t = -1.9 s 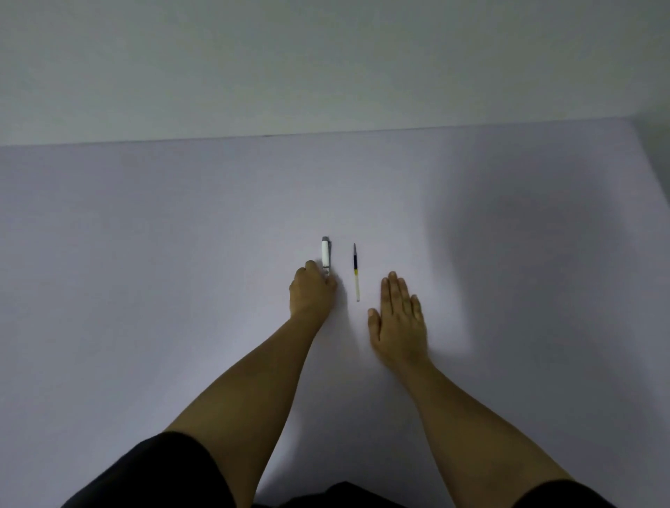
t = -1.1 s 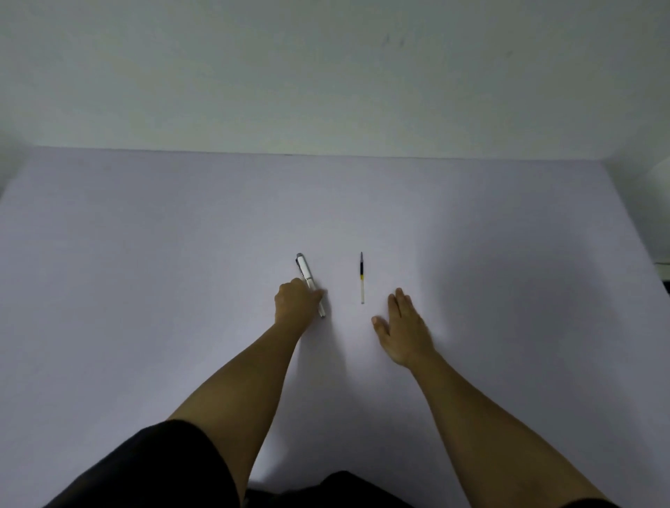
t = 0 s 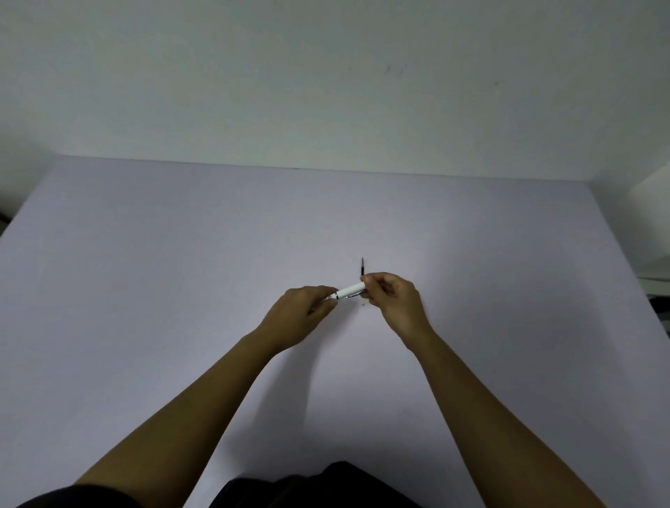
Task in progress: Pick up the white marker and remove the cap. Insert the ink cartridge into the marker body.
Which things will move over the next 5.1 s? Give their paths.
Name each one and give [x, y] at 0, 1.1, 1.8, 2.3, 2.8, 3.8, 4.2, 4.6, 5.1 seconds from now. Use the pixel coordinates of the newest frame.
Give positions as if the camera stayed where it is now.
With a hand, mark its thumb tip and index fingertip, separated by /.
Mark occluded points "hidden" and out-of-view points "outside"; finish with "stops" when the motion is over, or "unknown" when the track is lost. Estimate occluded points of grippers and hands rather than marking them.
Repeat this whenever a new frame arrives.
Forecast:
white marker barrel: [330, 299] [321, 306] [338, 304] [339, 312] stops
white marker cap: [352, 290] [368, 324] stops
gray tapered marker tip section: hidden [344, 293] [359, 304] [360, 311] [358, 312] [370, 313] [369, 312] [374, 312] [367, 313]
left hand: [333, 298]/[341, 295] [325, 308]/[329, 299] [339, 308]/[325, 305] [337, 317]/[315, 316] [334, 317]/[309, 321] [334, 320]/[312, 319] stops
right hand: [366, 279]/[361, 281] [381, 316]/[384, 313] [362, 299]/[357, 307] [358, 305]/[359, 313] [357, 308]/[354, 312] [357, 324]/[360, 309] [358, 319]/[360, 308] [357, 310]/[359, 304] [366, 302]/[368, 313]

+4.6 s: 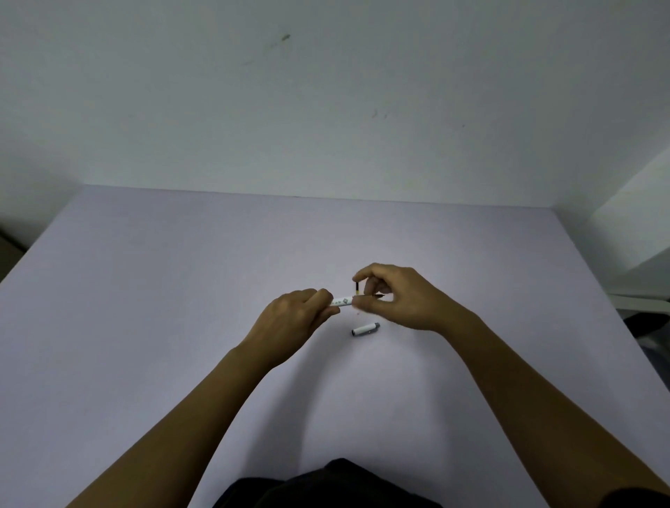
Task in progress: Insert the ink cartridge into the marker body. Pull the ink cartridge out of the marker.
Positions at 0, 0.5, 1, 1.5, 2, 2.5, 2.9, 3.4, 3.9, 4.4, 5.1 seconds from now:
white marker barrel: [338, 302] [337, 300] [340, 305] [335, 308] [335, 303] [331, 305] [327, 304] [344, 301] [324, 309] [316, 299] [315, 297]
gray tapered marker tip section: [367, 297] [362, 298] [375, 297] [373, 272] [382, 244] [375, 339] [371, 338] stops
white ink cartridge with black tip: hidden hidden hidden [352, 291] [344, 283] [337, 284] [334, 283] [353, 279] [379, 266] [366, 288] hidden
left hand: [336, 304]/[319, 309] [335, 303]/[318, 308] [339, 309]/[323, 311] [334, 315]/[330, 321] [338, 309]/[334, 308] [333, 311]/[331, 312] [331, 310]/[328, 312] [345, 309]/[342, 311] [325, 313]/[321, 318] [319, 304]/[316, 308] [319, 302]/[315, 308]
right hand: [353, 297]/[354, 294] [361, 291]/[363, 302] [360, 300]/[363, 298] [365, 278]/[363, 266] [381, 246]/[382, 238] [368, 334]/[374, 339] [369, 328]/[373, 341] [353, 282]/[347, 276] [382, 259]/[378, 258] [363, 282]/[369, 280] [352, 288]/[355, 281]

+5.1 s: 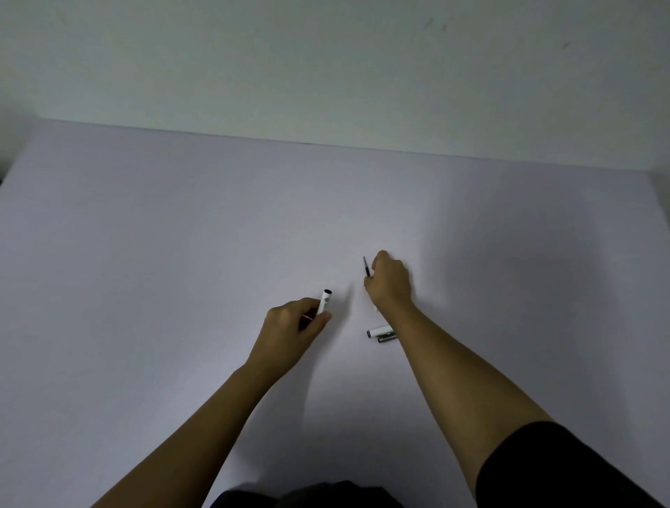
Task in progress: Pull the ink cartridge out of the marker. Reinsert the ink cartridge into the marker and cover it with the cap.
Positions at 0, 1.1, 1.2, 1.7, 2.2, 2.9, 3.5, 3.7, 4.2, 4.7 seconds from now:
white marker barrel: [323, 303] [332, 306] [331, 300] [327, 289] [332, 287] [339, 290] [330, 303] [330, 309] [331, 306] [337, 305]
gray tapered marker tip section: [387, 338] [387, 338] [387, 338] [387, 338] [387, 338] [399, 354] [436, 275] [427, 274] [411, 284] [381, 307]
black and yellow ink cartridge: [368, 277] [358, 288] [356, 295] [349, 295] [355, 276] [361, 274] [365, 308] [367, 321] [368, 321] hidden
left hand: [328, 311]/[323, 315] [331, 317]/[329, 311] [330, 312]/[328, 306] [314, 309]/[312, 323] [318, 305]/[308, 321] [326, 305]/[319, 321] [310, 321]/[316, 312] [310, 327]/[315, 316] [305, 321]/[312, 311] [308, 309]/[321, 300]
right hand: [371, 277]/[375, 267] [357, 261]/[357, 251] [353, 266]/[353, 249] [356, 251]/[346, 245] [416, 320]/[417, 320] [398, 348]/[407, 334] [449, 271]/[453, 262] [441, 265]/[447, 257] [420, 275]/[426, 263] [390, 300]/[389, 298]

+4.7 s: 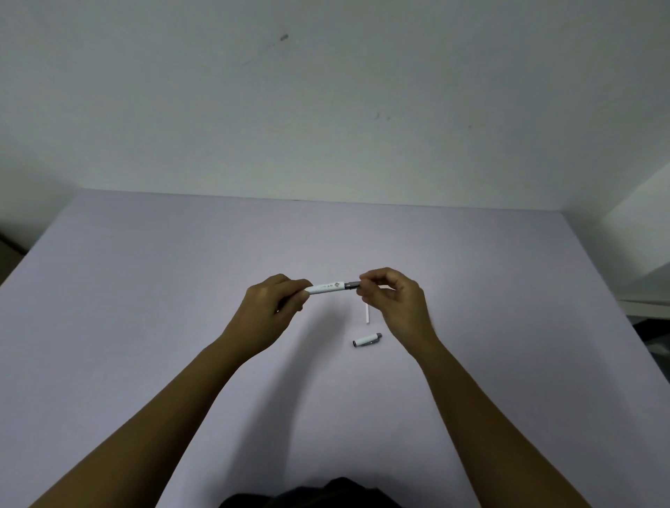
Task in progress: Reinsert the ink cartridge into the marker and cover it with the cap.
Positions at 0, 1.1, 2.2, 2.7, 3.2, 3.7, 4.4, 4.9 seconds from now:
left hand: [304, 290]/[313, 287] [296, 290]/[305, 284] [306, 284]/[318, 276] [307, 283]/[318, 275] [309, 286]/[321, 279] [306, 285]/[318, 277] [310, 287]/[321, 279] [311, 282]/[322, 273]
right hand: [362, 282]/[361, 280] [353, 278]/[349, 277] [366, 264]/[364, 272] [364, 277]/[366, 271] [363, 271]/[364, 271] [359, 269]/[360, 273] [363, 271]/[358, 276] [361, 265]/[357, 271]

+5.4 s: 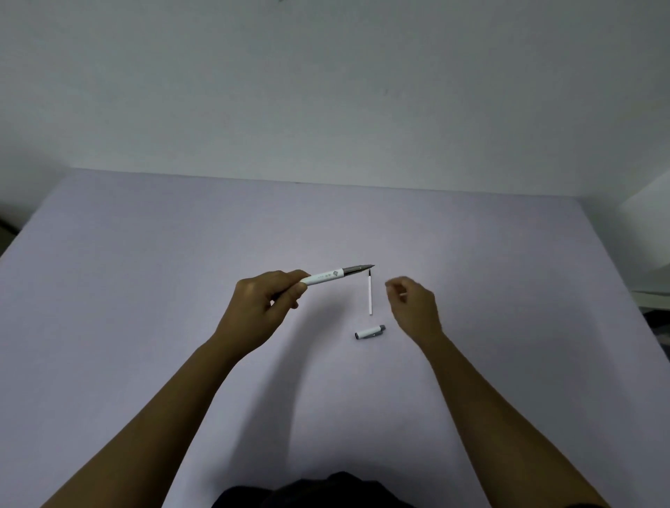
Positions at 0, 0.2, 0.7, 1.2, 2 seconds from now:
white marker barrel: [321, 278] [316, 278] [304, 290] [310, 290] [314, 293]
white marker cap: [370, 332] [367, 332] [384, 300] [374, 277] [347, 280]
gray tapered marker tip section: [358, 269] [351, 269] [336, 282] [343, 282] hidden
left hand: [302, 283]/[312, 276] [297, 283]/[307, 277] [288, 295]/[297, 289] [290, 296]/[301, 291] [303, 305]/[299, 310]
right hand: [391, 285]/[387, 287] [373, 328]/[376, 321] [384, 308]/[388, 299] [378, 281]/[379, 270] [352, 279]/[350, 268]

